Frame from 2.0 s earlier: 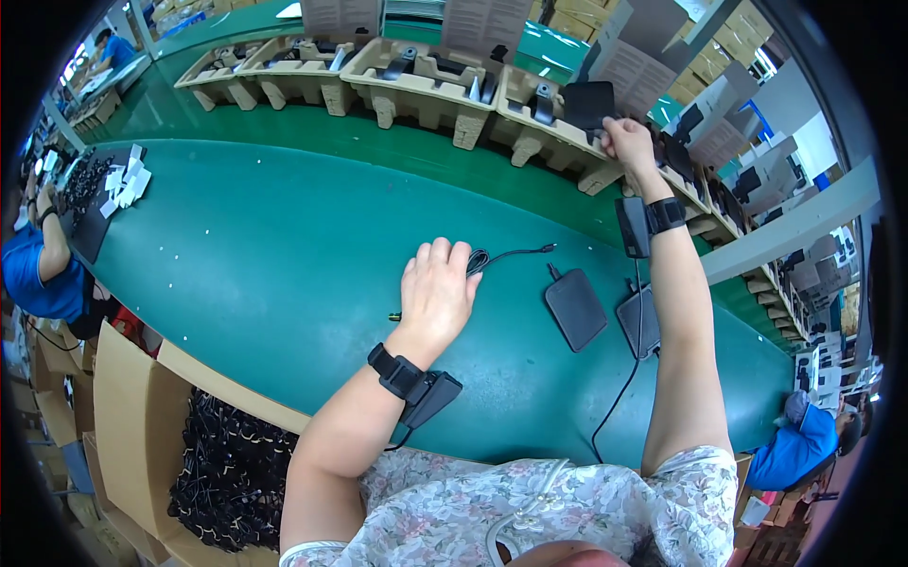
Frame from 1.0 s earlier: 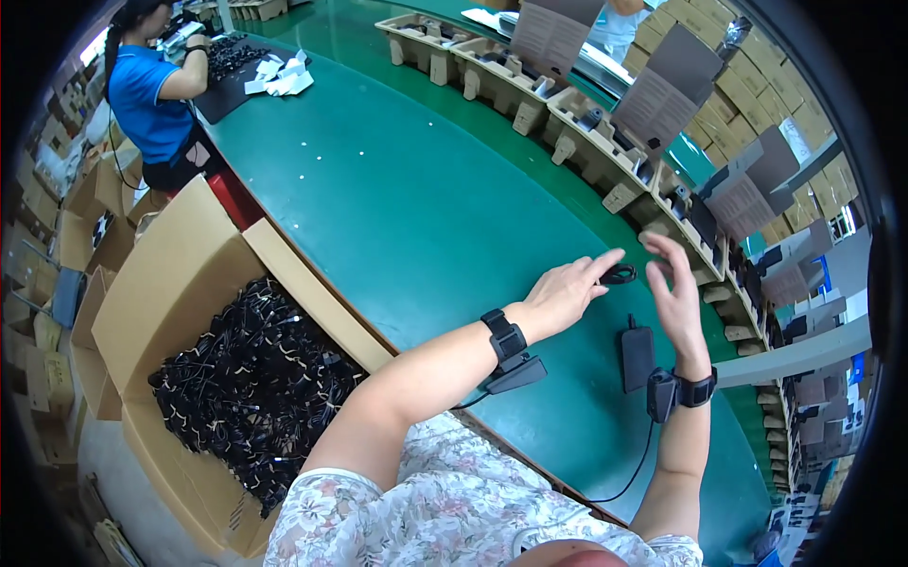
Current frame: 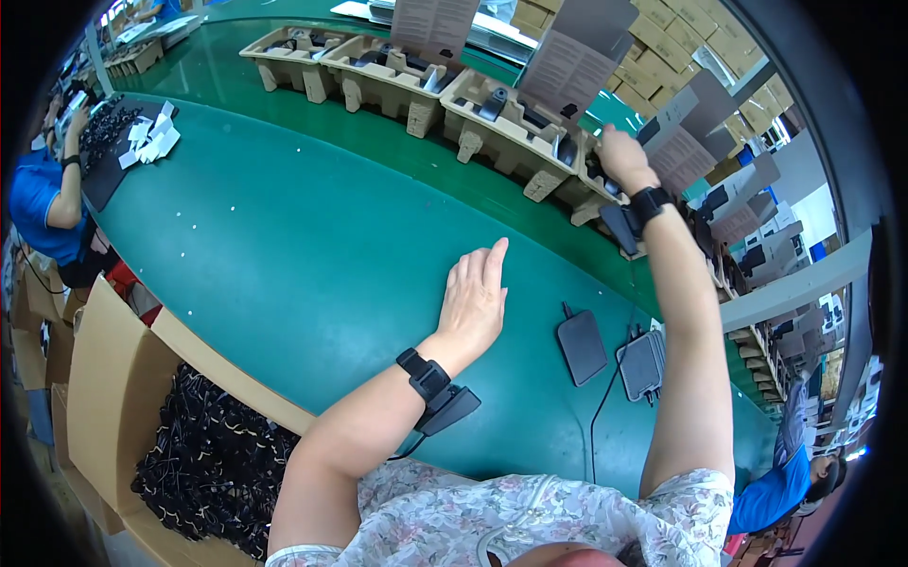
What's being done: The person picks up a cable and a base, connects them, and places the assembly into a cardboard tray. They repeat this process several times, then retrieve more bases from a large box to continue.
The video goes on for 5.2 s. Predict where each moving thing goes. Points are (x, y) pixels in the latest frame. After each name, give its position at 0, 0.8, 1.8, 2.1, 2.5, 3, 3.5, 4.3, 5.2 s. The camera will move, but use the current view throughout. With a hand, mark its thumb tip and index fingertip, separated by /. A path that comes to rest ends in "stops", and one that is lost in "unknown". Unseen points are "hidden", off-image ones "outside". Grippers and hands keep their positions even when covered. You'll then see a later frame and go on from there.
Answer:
black square base: (582, 347) (582, 347) (582, 347) (586, 340) (579, 269) (624, 148) (586, 147) (617, 169) (617, 169)
bunch of black cables: hidden hidden hidden hidden hidden hidden hidden (235, 396) (110, 214)
left hand: (501, 291)/(501, 240) (498, 286)/(500, 239) (246, 387)/(208, 371) (283, 413)/(248, 367) (271, 402)/(241, 357) (264, 436)/(242, 380) (255, 415)/(252, 372) (240, 417)/(229, 385) (99, 173)/(69, 136)
right hand: (595, 144)/(607, 143) (599, 161)/(605, 162) (600, 373)/(579, 334) (614, 343)/(597, 312) (607, 245)/(598, 229) (645, 114)/(634, 110) (590, 120)/(583, 115) (595, 229)/(581, 218) (624, 361)/(645, 330)

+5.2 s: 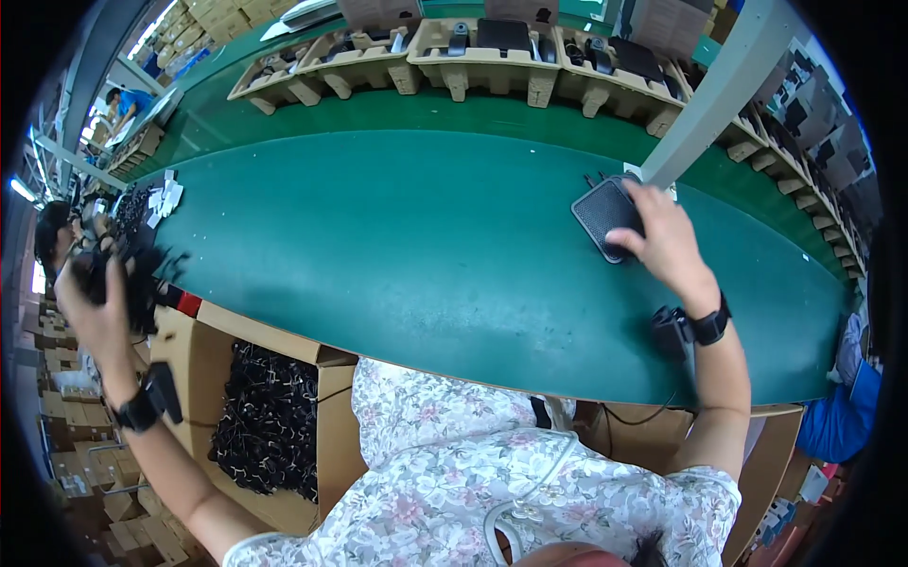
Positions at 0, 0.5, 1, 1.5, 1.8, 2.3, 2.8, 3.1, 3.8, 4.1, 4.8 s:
bunch of black cables: (125, 276) (326, 197) (323, 197) (300, 210) stops
black square base: (606, 214) (611, 235) (483, 205) (467, 192) (469, 202) (366, 6) (376, 22) (382, 32) stops
coiled black cable: hidden hidden hidden (367, 147) (367, 147) (367, 147) (367, 147) (354, 140) (372, 102) (361, 193) (514, 46)
left hand: (109, 259)/(83, 252) (369, 249)/(388, 201) (351, 148)/(353, 130) (319, 189)/(316, 185) (317, 181)/(312, 177) (329, 172)/(328, 161) (328, 170)/(324, 156) (328, 169)/(312, 149) (382, 188)/(391, 193) (353, 161)/(361, 155) (343, 172)/(343, 163)
right hand: (619, 227)/(630, 183) (609, 237)/(624, 192) (504, 174)/(508, 168) (489, 204)/(491, 177) (486, 214)/(493, 183) (414, 1)/(431, 4) (369, 66)/(381, 53) (355, 149)/(366, 135) (347, 92)/(340, 94) (380, 192)/(363, 155) (527, 33)/(530, 32)

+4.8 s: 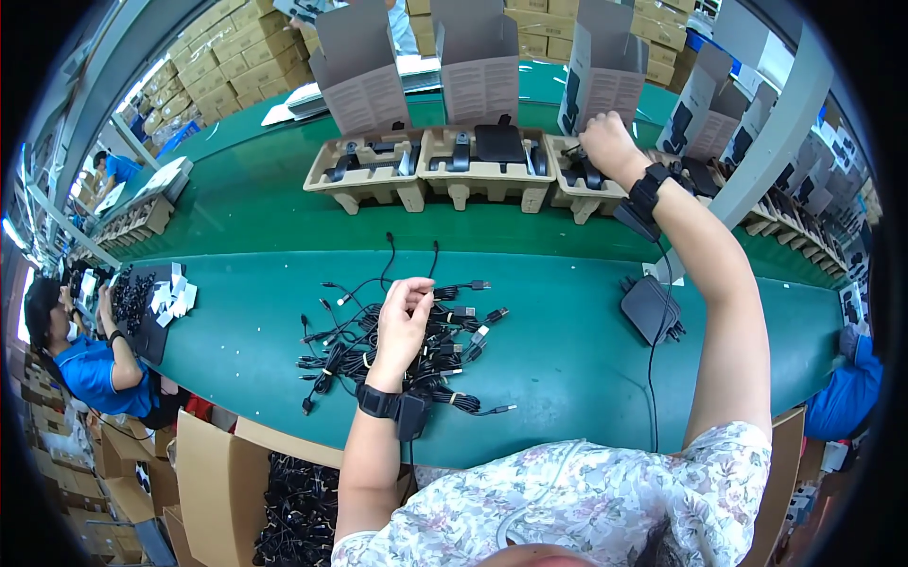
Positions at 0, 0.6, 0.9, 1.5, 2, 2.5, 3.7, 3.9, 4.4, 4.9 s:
coiled black cable: hidden hidden hidden hidden hidden (433, 295) (433, 289) (418, 257) (519, 148) hidden
left hand: (430, 297)/(428, 286) (429, 298)/(428, 286) (426, 296)/(426, 285) (407, 288)/(407, 279) (428, 294)/(423, 276) (449, 296)/(438, 283) (422, 285)/(417, 277) (418, 283)/(404, 271) stops
right hand: (593, 141)/(595, 140) (576, 149)/(580, 144) (570, 143)/(581, 138) (587, 160)/(582, 146) (581, 161)/(581, 155) (443, 301)/(452, 288) (440, 299)/(416, 271) (441, 258)/(422, 232) (514, 129)/(519, 118) (525, 135)/(529, 133)

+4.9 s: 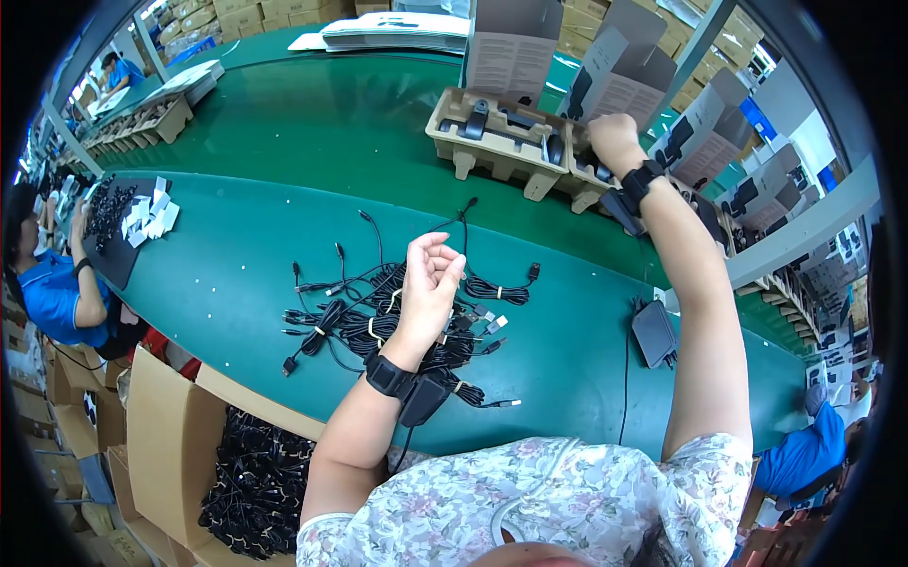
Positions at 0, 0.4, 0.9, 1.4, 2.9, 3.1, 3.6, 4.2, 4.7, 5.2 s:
coiled black cable: (497, 291) (497, 291) (497, 291) (491, 292) (474, 264) (470, 254) (467, 246) (470, 274) (464, 229) (474, 276)
black square base: hidden hidden hidden hidden (531, 255) (586, 176) (576, 144) (570, 181) stops
left hand: (464, 262)/(446, 236) (461, 263)/(447, 237) (479, 285)/(481, 261) (483, 302)/(488, 277) (484, 275)/(472, 255) (475, 268)/(469, 248) (469, 262)/(468, 241) (495, 276)/(485, 247) (462, 244)/(480, 227) (491, 275)/(482, 258)
right hand: (599, 139)/(602, 138) (577, 134)/(585, 133) (581, 149)/(584, 146) (623, 191)/(633, 174) (563, 220)/(558, 214) (613, 142)/(605, 135) (578, 117)/(576, 108) (487, 276)/(457, 250) (480, 240)/(476, 217) (503, 286)/(469, 262)

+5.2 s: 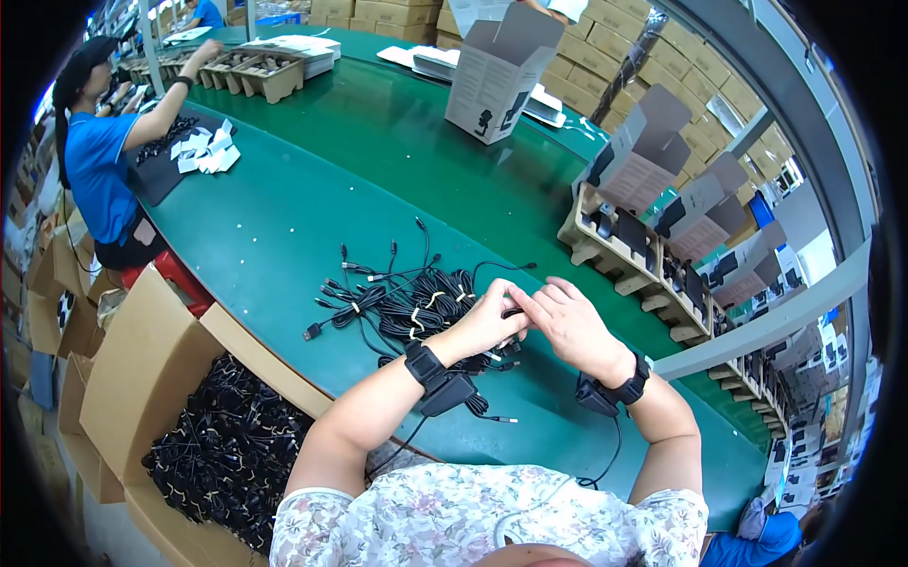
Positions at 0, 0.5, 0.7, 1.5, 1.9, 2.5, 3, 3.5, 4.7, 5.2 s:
coiled black cable: (514, 308) (616, 210) (630, 200) hidden hidden hidden hidden hidden hidden hidden
left hand: (529, 311)/(523, 295) (516, 300)/(505, 271) (515, 299)/(505, 271) (507, 298)/(499, 271) (515, 298)/(511, 271) (515, 307)/(514, 282) (478, 279)/(492, 262) outside outside outside
right hand: (540, 322)/(518, 290) (637, 215)/(629, 195) (644, 205)/(638, 190) (597, 204)/(609, 198) (598, 218)/(603, 209) (601, 231)/(607, 223) (600, 370)/(600, 349) (643, 526)/(649, 518) outside outside

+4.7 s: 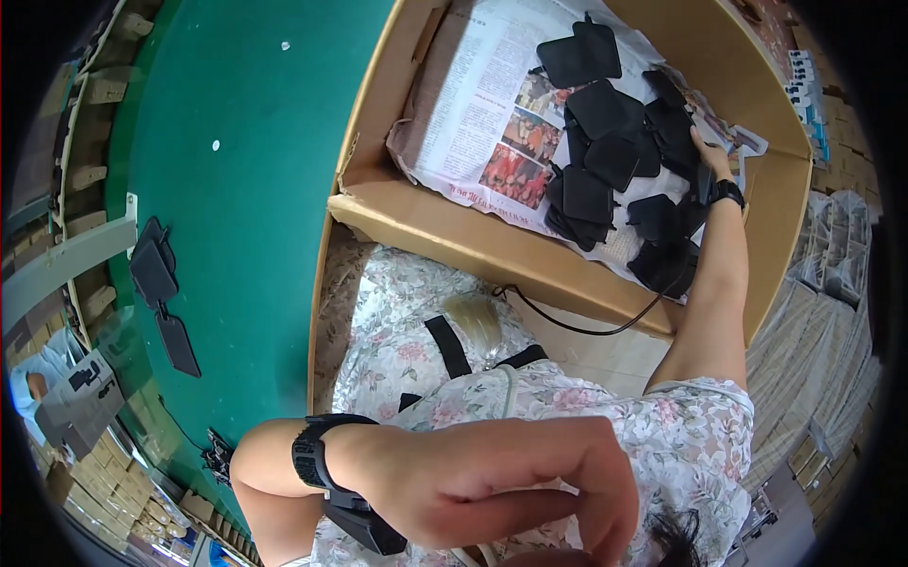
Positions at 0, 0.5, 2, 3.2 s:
stack of black bases: (671, 125) (609, 113) (604, 77) (195, 288)
left hand: (613, 503)/(621, 532) (579, 454)/(597, 461) (317, 354)/(306, 331) (237, 280)/(172, 240)
right hand: (689, 131)/(708, 146) (625, 115)/(634, 119) (625, 89)/(602, 89) (587, 94)/(590, 77)

